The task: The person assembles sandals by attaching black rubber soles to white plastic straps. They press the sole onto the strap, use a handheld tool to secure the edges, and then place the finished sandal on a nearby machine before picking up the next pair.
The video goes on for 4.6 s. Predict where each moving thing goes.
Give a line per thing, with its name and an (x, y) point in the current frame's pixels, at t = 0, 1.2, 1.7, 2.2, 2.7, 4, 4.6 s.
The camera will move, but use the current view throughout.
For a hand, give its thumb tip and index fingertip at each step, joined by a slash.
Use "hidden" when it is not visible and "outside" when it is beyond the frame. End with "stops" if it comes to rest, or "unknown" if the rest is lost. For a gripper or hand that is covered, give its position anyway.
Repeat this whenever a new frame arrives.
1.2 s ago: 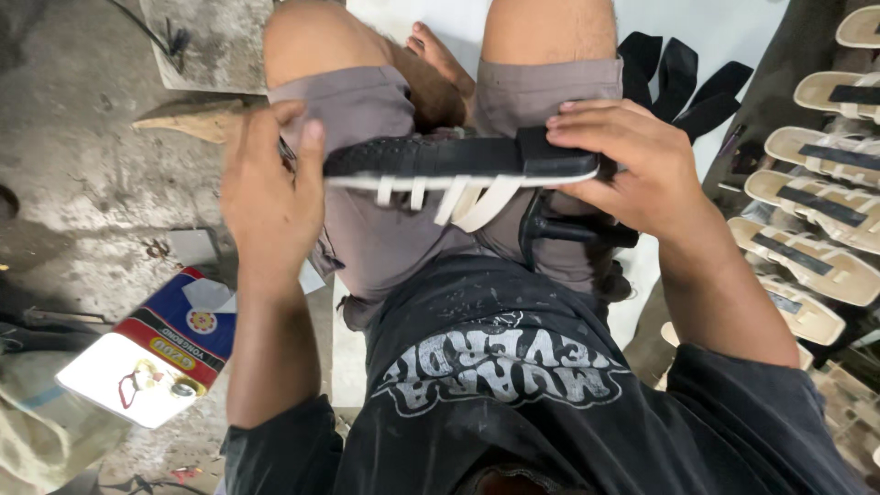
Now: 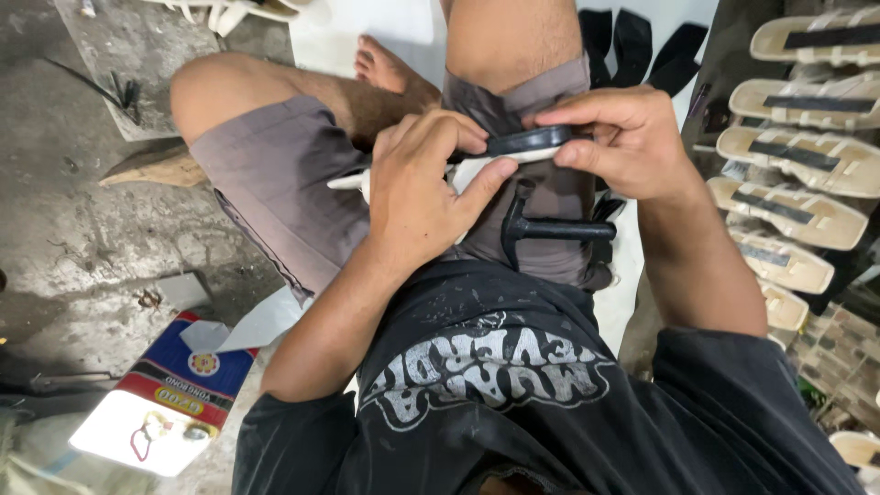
white strappy sandal with black sole: (474, 159) (521, 196) (483, 175) (488, 170) (508, 29) (423, 199) (432, 195)
left hand: (512, 170)/(477, 150) (478, 264)/(423, 220) (468, 199)/(430, 177) (445, 212)/(425, 183) (435, 171)/(409, 148) (366, 137)/(381, 96) (460, 200)/(383, 77)
right hand: (562, 158)/(549, 124) (518, 269)/(502, 194) (480, 187)/(481, 155) (483, 208)/(496, 175) (486, 128)/(475, 83) (472, 229)/(458, 220) (517, 254)/(485, 210)

